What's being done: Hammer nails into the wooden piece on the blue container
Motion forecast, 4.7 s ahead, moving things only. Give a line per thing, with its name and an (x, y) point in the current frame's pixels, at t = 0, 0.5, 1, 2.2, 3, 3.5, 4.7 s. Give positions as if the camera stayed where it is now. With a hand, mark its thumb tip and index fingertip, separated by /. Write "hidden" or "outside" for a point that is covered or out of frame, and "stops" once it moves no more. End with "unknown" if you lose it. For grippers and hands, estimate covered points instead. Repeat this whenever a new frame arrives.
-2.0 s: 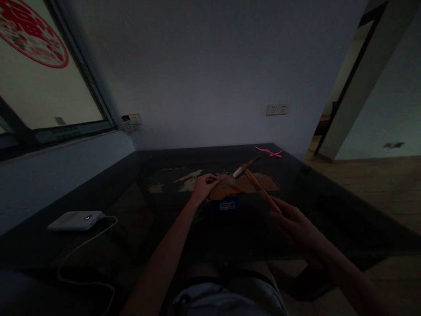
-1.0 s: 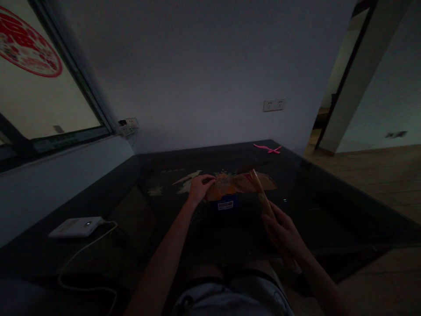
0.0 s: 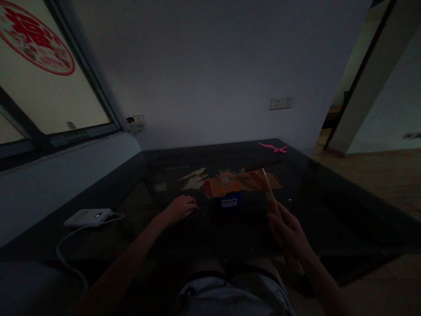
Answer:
wooden-handled hammer: (269, 190) (270, 191) (270, 192) (244, 169) (237, 170) stops
small metal nail: hidden (193, 201) (218, 170) (221, 177) stops
left hand: (193, 209)/(198, 210) (191, 202)/(194, 203) (217, 170)/(216, 169) (221, 179)/(220, 177) stops
right hand: (269, 215)/(267, 199) (270, 214)/(268, 199) (270, 214)/(268, 199) (254, 191)/(247, 178) (252, 189)/(243, 182) (255, 191)/(243, 182) (257, 193)/(243, 181)

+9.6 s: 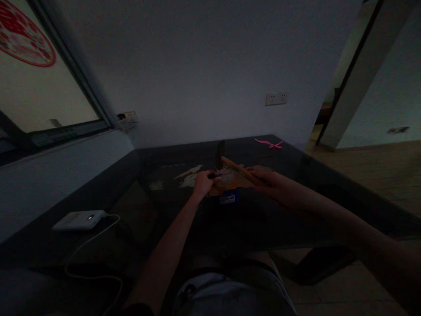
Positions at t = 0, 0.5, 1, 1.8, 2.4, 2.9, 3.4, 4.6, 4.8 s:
wooden-handled hammer: (238, 169) (243, 169) (255, 179) (279, 202) (279, 203) (282, 203) (281, 198) (241, 168) (242, 166)
small metal nail: hidden hidden hidden hidden (193, 174) (222, 170) (223, 172) stops
right hand: (253, 189)/(241, 179) (258, 190)/(247, 178) (266, 203)/(260, 188) (287, 241)/(285, 221) (286, 239)/(283, 220) (289, 238)/(287, 220) (288, 230)/(285, 211) (256, 186)/(245, 176) (258, 186)/(247, 175)

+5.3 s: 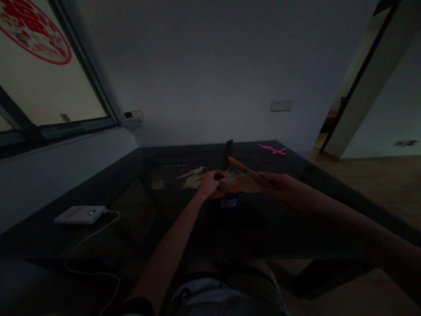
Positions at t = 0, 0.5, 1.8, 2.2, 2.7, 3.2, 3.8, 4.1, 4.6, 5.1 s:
wooden-handled hammer: (245, 170) (245, 173) (257, 180) (266, 182) (275, 191) (273, 200) (276, 200) (276, 198) (269, 195) (264, 190)
small metal nail: hidden hidden hidden hidden hidden (197, 218) (205, 215) (213, 183) (227, 173) (226, 176)
left hand: (224, 180)/(225, 178) (224, 180)/(225, 177) (224, 180)/(227, 174) (224, 180)/(225, 171) (194, 188)/(193, 184) (197, 220)/(197, 217) (203, 219)/(206, 218) (212, 187)/(212, 185) (228, 173)/(227, 173) (226, 178)/(226, 177)
right hand: (261, 191)/(250, 180) (262, 194)/(248, 183) (272, 205)/(260, 188) (281, 211)/(270, 193) (288, 217)/(277, 198) (289, 231)/(279, 209) (290, 229)/(279, 211) (289, 226)/(280, 208) (283, 224)/(274, 206) (276, 217)/(267, 200)

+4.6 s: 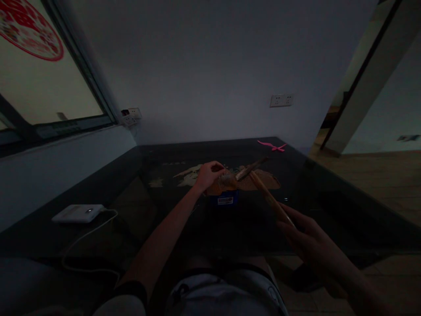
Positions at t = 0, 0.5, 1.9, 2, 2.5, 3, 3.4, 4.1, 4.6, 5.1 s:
wooden-handled hammer: (266, 192) (260, 187) (242, 174) (243, 172) (243, 171) (246, 172) (246, 176) (276, 206) (277, 208) (278, 210)
left hand: (225, 170)/(224, 170) (223, 175)/(223, 174) (223, 177)/(223, 174) (223, 178)/(223, 174) (224, 177)/(224, 174) (221, 177)/(223, 175) (222, 177)/(223, 173) (188, 201)/(189, 200) (189, 217)/(189, 217) (191, 208)/(193, 208)
right hand: (278, 221)/(271, 203) (271, 215)/(263, 197) (259, 193)/(243, 181) (259, 192)/(244, 180) (261, 193)/(245, 180) (263, 194)/(248, 179) (261, 199)/(250, 183) (285, 242)/(282, 221) (284, 248)/(282, 227) (285, 248)/(282, 227)

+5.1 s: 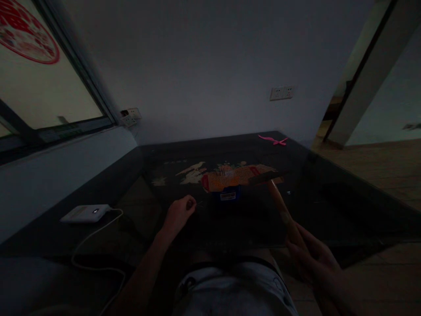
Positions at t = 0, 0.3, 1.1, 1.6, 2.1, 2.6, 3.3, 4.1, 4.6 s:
wooden-handled hammer: (281, 204) (280, 204) (278, 203) (279, 202) (265, 168) (245, 168) stops
small metal nail: (195, 204) (198, 195) (227, 163) (228, 168) stops
left hand: (195, 205)/(196, 205) (197, 195)/(197, 194) (227, 164)/(226, 163) (228, 169)/(227, 168) (228, 172)/(228, 170) stops
right hand: (289, 240)/(285, 220) (288, 241)/(286, 220) (286, 240)/(283, 219) (285, 235)/(284, 216) (275, 199)/(270, 180) (262, 185)/(248, 176) (263, 184)/(250, 173) (265, 186)/(251, 174) (266, 189)/(250, 174)

